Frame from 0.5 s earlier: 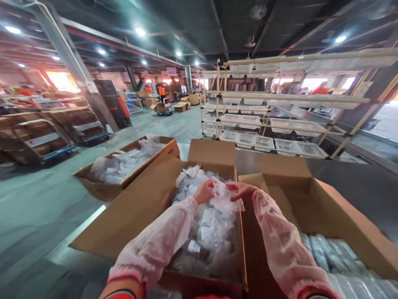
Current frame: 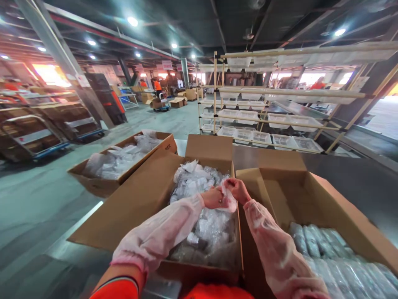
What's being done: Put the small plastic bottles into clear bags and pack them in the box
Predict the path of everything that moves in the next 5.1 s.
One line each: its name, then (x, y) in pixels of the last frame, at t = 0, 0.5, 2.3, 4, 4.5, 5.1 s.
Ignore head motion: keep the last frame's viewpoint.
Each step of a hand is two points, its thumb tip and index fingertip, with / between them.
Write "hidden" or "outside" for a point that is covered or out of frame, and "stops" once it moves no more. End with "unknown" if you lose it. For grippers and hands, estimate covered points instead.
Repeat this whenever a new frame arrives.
small bottle in clear bubble bag: (228, 198) (212, 196) (223, 211) hidden hidden hidden
left hand: (224, 205)/(223, 205) (223, 201)/(216, 204) (217, 206)/(216, 204) (210, 197)/(208, 198) (209, 198)/(208, 200) (208, 209)/(209, 201)
right hand: (225, 181)/(224, 185) (222, 189)/(219, 185) (225, 208)/(224, 193) unknown

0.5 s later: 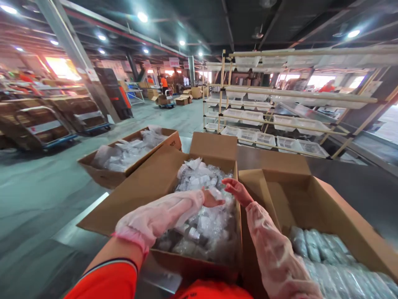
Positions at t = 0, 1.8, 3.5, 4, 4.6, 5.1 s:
small bottle in clear bubble bag: (215, 195) (226, 210) hidden hidden hidden hidden
left hand: (226, 201)/(219, 203) (221, 205)/(220, 203) (213, 195)/(211, 197) (212, 197)/(211, 199) (210, 207)/(212, 200) (200, 204)/(198, 201)
right hand: (225, 189)/(222, 185) (228, 208)/(227, 192) unknown

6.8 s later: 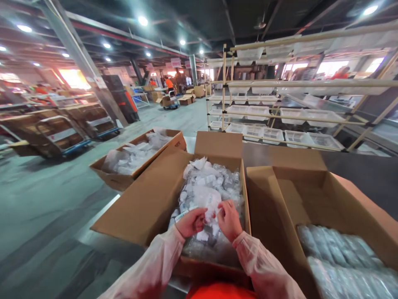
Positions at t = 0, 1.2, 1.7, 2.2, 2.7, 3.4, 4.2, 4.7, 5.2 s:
small bottle in clear bubble bag: (208, 205) (219, 199) (215, 225) (232, 201) (227, 217) (232, 212) (279, 225) (299, 231) (294, 229)
right hand: (221, 212)/(217, 210) (194, 240)/(189, 235) (235, 236)/(232, 233) (238, 218)/(236, 216) (238, 216)/(239, 212) (241, 207)/(239, 212) unknown

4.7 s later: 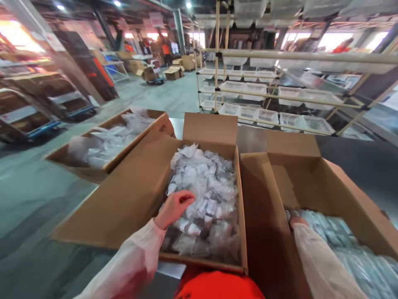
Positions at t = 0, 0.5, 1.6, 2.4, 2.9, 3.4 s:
small bottle in clear bubble bag: (291, 218) (292, 228) hidden hidden hidden hidden
small bottle in clear bubble bag: hidden (226, 231) (224, 199) (213, 186) (220, 190) (217, 209)
left hand: (195, 199)/(195, 199) (211, 244)/(222, 238) (211, 206)/(210, 199) (206, 178)/(208, 185) (207, 188)/(212, 195) (207, 213)/(211, 210)
right hand: (284, 205)/(288, 210) (235, 209)/(235, 209) (245, 186)/(232, 180) (225, 201)/(225, 197) (236, 192)/(228, 188) (231, 212)/(231, 214)

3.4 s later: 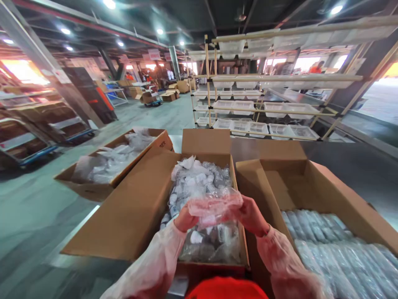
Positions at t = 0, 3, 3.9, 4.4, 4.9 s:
clear bubble bag: hidden (206, 168) (245, 195) (229, 204) (237, 197)
small white-capped plastic bottle: hidden (190, 234) (190, 234) (201, 219) (226, 213)
left hand: (207, 211)/(210, 209) (210, 163)/(203, 165) (200, 202)/(198, 201) (200, 235)/(209, 218) (229, 211)/(232, 208)
right hand: (227, 208)/(228, 211) (279, 192)/(285, 197) (255, 175)/(251, 185) (224, 212)/(222, 213) (244, 217)/(238, 209)

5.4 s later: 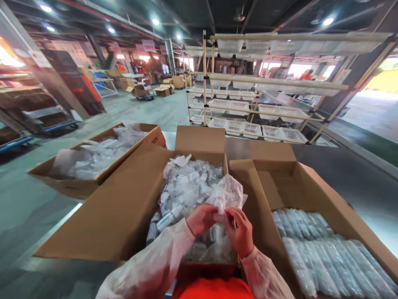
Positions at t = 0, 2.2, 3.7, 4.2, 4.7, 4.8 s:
clear bubble bag: (226, 197) (223, 204) hidden hidden hidden hidden
small bottle in clear bubble bag: hidden hidden hidden (190, 197) (197, 196) (199, 195)
left hand: (219, 209)/(216, 209) (218, 211)/(218, 215) (193, 202)/(194, 203) (194, 192)/(193, 191) (197, 182)/(194, 177) (194, 179)/(193, 174)

